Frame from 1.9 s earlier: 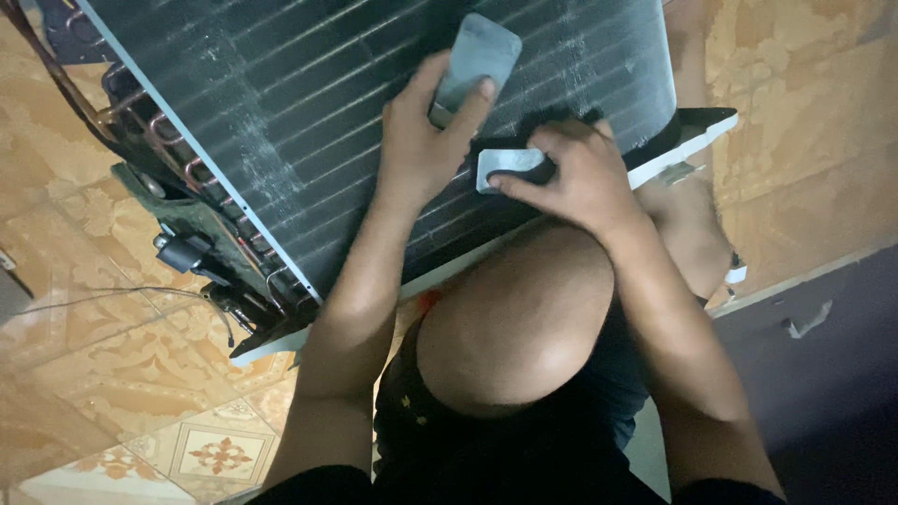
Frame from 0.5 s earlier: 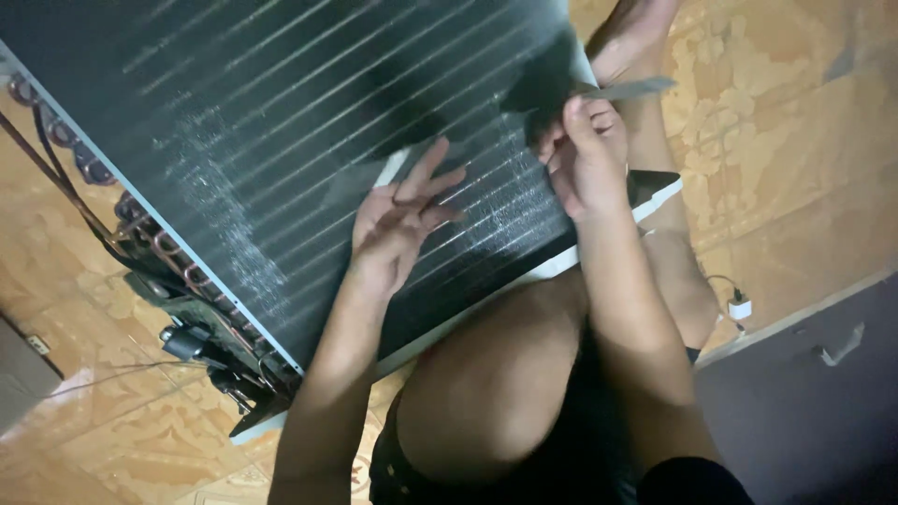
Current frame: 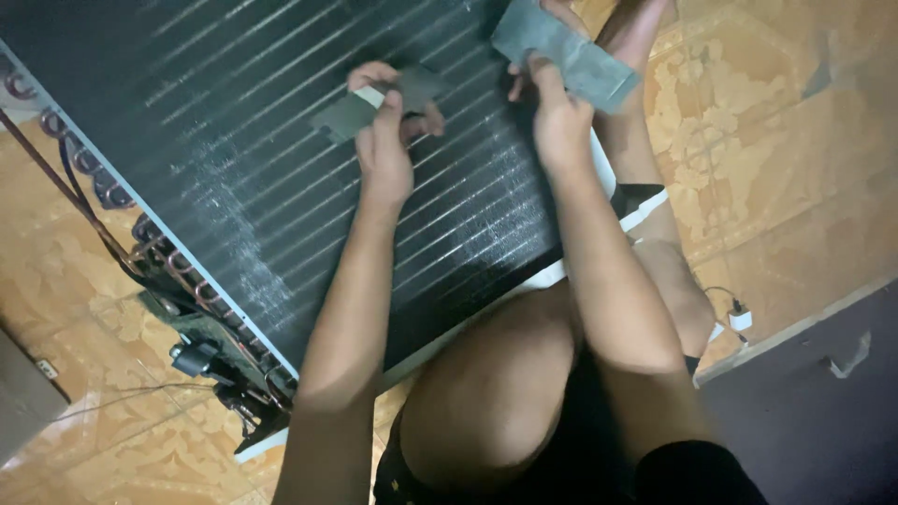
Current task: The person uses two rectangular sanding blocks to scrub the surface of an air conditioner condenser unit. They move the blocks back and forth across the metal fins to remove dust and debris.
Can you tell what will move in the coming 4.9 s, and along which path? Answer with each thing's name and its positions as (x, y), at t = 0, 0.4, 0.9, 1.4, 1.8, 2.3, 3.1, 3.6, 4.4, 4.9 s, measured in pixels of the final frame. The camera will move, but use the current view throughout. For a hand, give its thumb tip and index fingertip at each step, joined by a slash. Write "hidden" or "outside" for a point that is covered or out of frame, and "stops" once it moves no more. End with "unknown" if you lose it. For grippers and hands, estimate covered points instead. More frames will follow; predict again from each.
grey rectangular plate with white band and blue mark: (370, 102) (403, 88) (428, 94) (432, 91) (428, 90) (425, 106) (470, 174) (476, 168) (485, 183) (481, 178)
plain blue-grey rectangular plate: (564, 55) (543, 63) (548, 69) (544, 67) (552, 61) (605, 142) (641, 143) (606, 147) (611, 154) (599, 201)
left hand: (392, 96)/(391, 78) (425, 84)/(419, 47) (451, 86)/(448, 51) (449, 94)/(452, 53) (447, 90)/(454, 48) (446, 104)/(452, 71) (515, 184)/(507, 158) (514, 166)/(507, 146) (524, 210)/(514, 181) (525, 195)/(504, 188)
right hand: (542, 59)/(524, 57) (519, 69)/(514, 23) (529, 53)/(508, 42) (524, 49)/(505, 36) (516, 49)/(518, 33) (584, 146)/(581, 109) (608, 148)/(638, 123) (580, 154)/(581, 107) (598, 164)/(583, 141) (603, 229)/(599, 188)

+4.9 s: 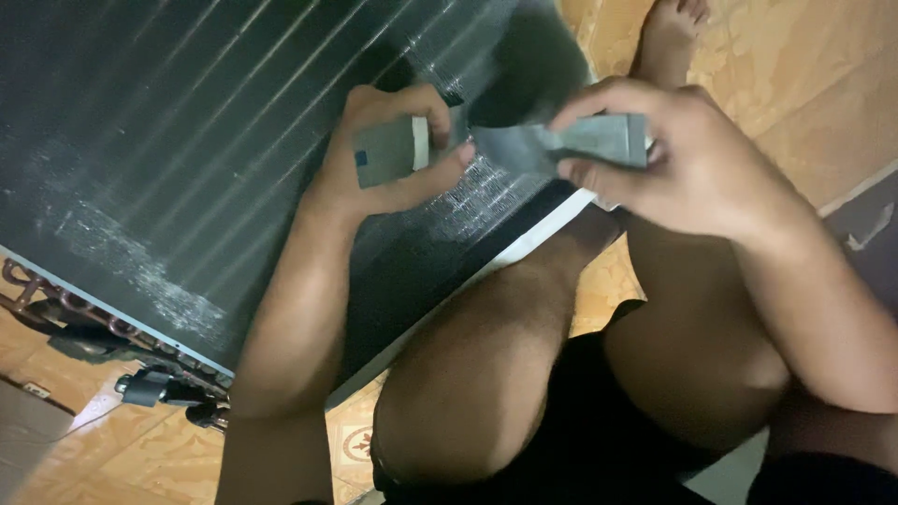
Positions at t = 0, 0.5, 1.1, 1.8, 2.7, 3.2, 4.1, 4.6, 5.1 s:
grey rectangular plate with white band and blue mark: (410, 146) (351, 114) (393, 152) (423, 188) (409, 153) (415, 191) (404, 182) (403, 176) (406, 190)
plain blue-grey rectangular plate: (564, 144) (596, 117) (557, 131) (546, 135) (536, 137) (509, 155) (506, 152) stops
left hand: (471, 154)/(440, 153) (396, 95)/(385, 103) (435, 160)/(409, 148) (449, 193)/(436, 181) (423, 198)/(422, 151) (421, 234)/(438, 199) (421, 222)/(433, 205) (425, 210)/(428, 191) (429, 217)/(430, 203)
right hand: (576, 180)/(561, 128) (615, 133)/(641, 106) (605, 146)/(590, 112) (556, 149)/(580, 127) (540, 147)/(557, 116) (513, 164)/(531, 149) (516, 165)/(520, 133) stops

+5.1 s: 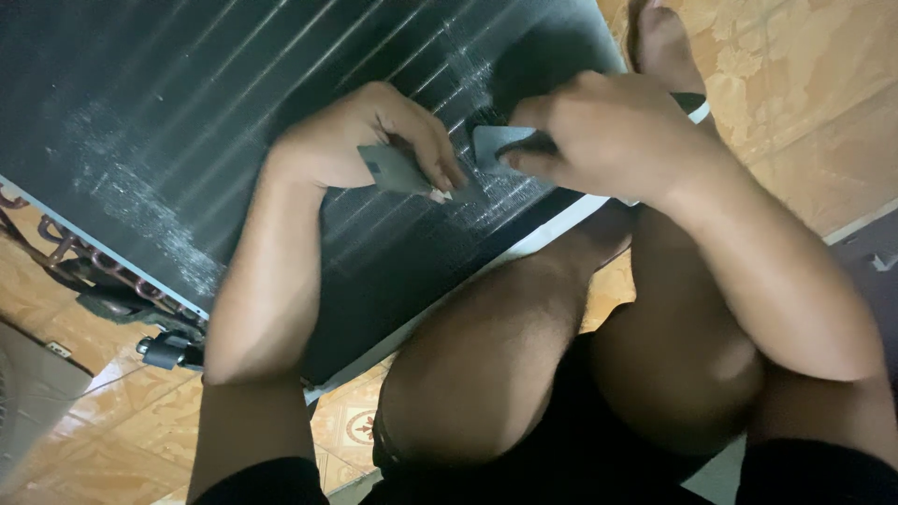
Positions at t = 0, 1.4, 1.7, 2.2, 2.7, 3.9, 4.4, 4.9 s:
grey rectangular plate with white band and blue mark: (411, 174) (449, 208) (454, 206) (453, 207) (453, 213) (451, 156) (449, 160) (446, 164)
plain blue-grey rectangular plate: (511, 144) (543, 165) (542, 170) (541, 169) (541, 172) (562, 138) (553, 138) (544, 139)
left hand: (432, 202)/(433, 188) (459, 236)/(464, 219) (461, 231)/(462, 214) (462, 234)/(467, 217) (460, 238)/(461, 221) (461, 202)/(463, 170) (466, 201)/(455, 175) (469, 207)/(456, 180)
right hand: (523, 156)/(535, 131) (551, 175)/(553, 143) (550, 180)/(560, 155) (552, 179)/(551, 153) (549, 179)/(556, 155) (555, 148)/(566, 121) (554, 149)/(567, 127) (555, 146)/(573, 128)

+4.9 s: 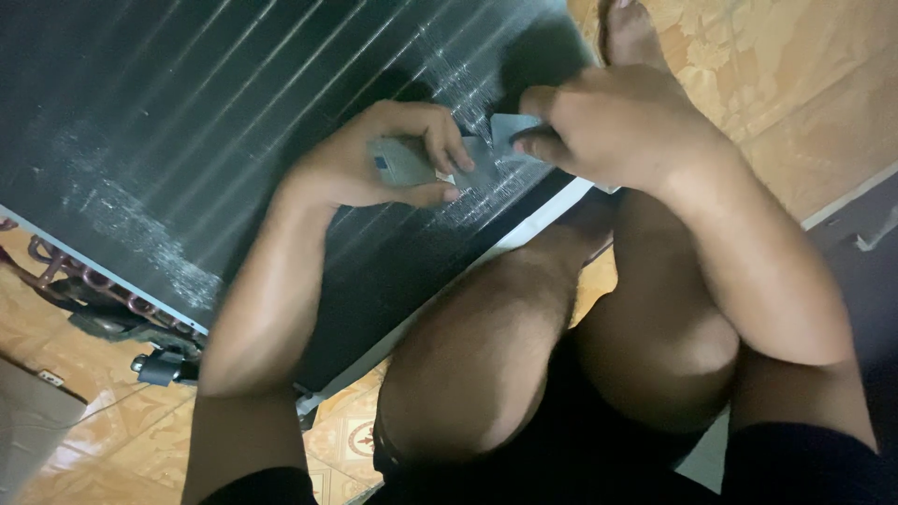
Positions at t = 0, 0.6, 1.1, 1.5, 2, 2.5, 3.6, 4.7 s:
grey rectangular plate with white band and blue mark: (425, 163) (417, 166) (411, 178) (411, 179) (411, 157) (410, 160) (363, 108) (348, 96)
plain blue-grey rectangular plate: (521, 135) (518, 139) (530, 153) (528, 154) (515, 134) (516, 120) (500, 85) (480, 73)
left hand: (450, 204)/(435, 177) (443, 208)/(439, 189) (432, 226)/(433, 200) (432, 226)/(433, 200) (442, 203)/(445, 178) (435, 206)/(436, 188) (404, 129)/(391, 103) (388, 104)/(365, 73)
right hand: (531, 141)/(547, 123) (534, 145)/(538, 126) (544, 158)/(545, 132) (540, 161)/(545, 137) (525, 140)/(536, 124) (529, 126)/(546, 101) (527, 99)/(510, 63) (504, 87)/(478, 20)

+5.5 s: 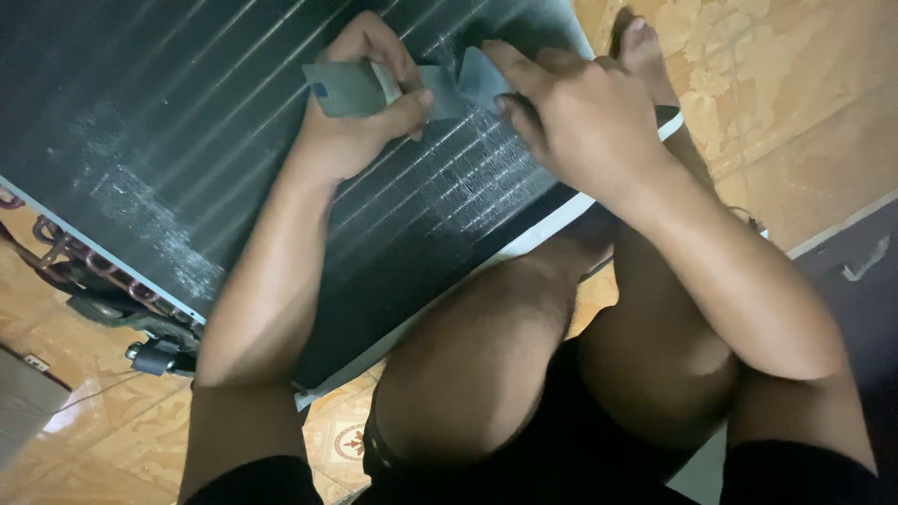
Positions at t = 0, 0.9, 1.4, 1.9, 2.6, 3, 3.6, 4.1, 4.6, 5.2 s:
grey rectangular plate with white band and blue mark: (383, 90) (402, 122) (423, 147) (423, 149) (436, 166) (443, 170) (453, 168) (452, 164) (451, 171) (428, 140)
plain blue-grey rectangular plate: (487, 83) (529, 92) (539, 123) (535, 139) (537, 146) (540, 148) (545, 149) (557, 142) (559, 130) (539, 144)
left hand: (429, 96)/(402, 69) (446, 151)/(427, 129) (451, 191)/(455, 165) (448, 194)/(456, 165) (465, 215)/(476, 186) (473, 221)/(481, 189) (478, 216)/(491, 184) (474, 211)/(499, 157) (466, 225)/(488, 182) (466, 200)/(472, 158)
right hand: (516, 99)/(494, 36) (542, 118)/(538, 64) (549, 138)/(559, 101) (546, 158)/(556, 109) (540, 158)/(559, 130) (544, 160)/(560, 128) (563, 158)/(569, 127) (559, 151)/(569, 124) (570, 137)/(574, 112) (559, 162)/(571, 138)

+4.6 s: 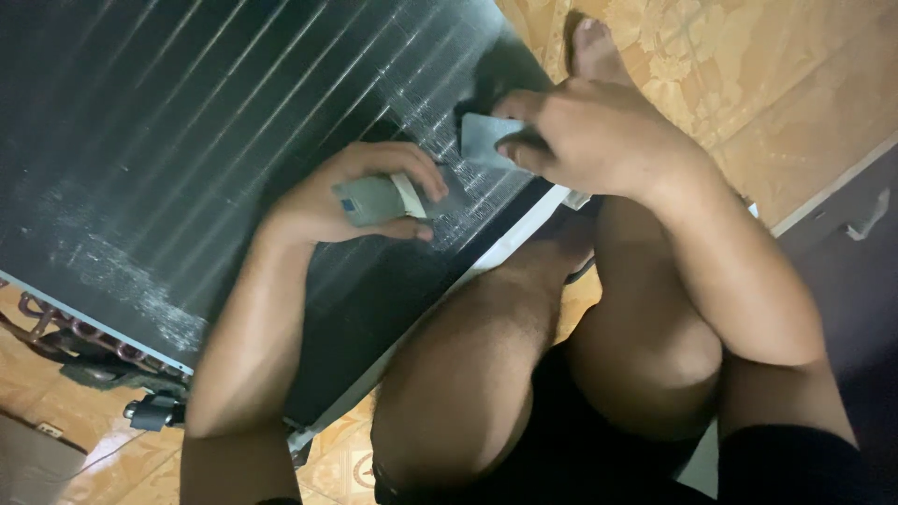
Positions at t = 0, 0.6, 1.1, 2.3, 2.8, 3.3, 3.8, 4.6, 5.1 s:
grey rectangular plate with white band and blue mark: (397, 196) (369, 171) (371, 182) (379, 190) (382, 193) (381, 201) (383, 209) (382, 205) (372, 200)
plain blue-grey rectangular plate: (498, 142) (482, 157) (474, 177) (472, 167) (471, 163) (466, 168) (469, 169) (483, 178) (516, 191)
left hand: (421, 245)/(433, 203) (417, 222)/(413, 182) (417, 218)/(409, 195) (419, 239)/(409, 200) (419, 245)/(422, 209) (416, 246)/(419, 215) (415, 250)/(419, 220) (414, 249)/(423, 218) (400, 244)/(402, 216)
right hand: (508, 147)/(510, 122) (503, 172)/(512, 147) (495, 179)/(482, 171) (480, 178)/(482, 147) (476, 174)/(488, 150) (478, 181)/(494, 164) (486, 181)/(496, 163) (488, 193)/(501, 178) (505, 201)/(518, 190)

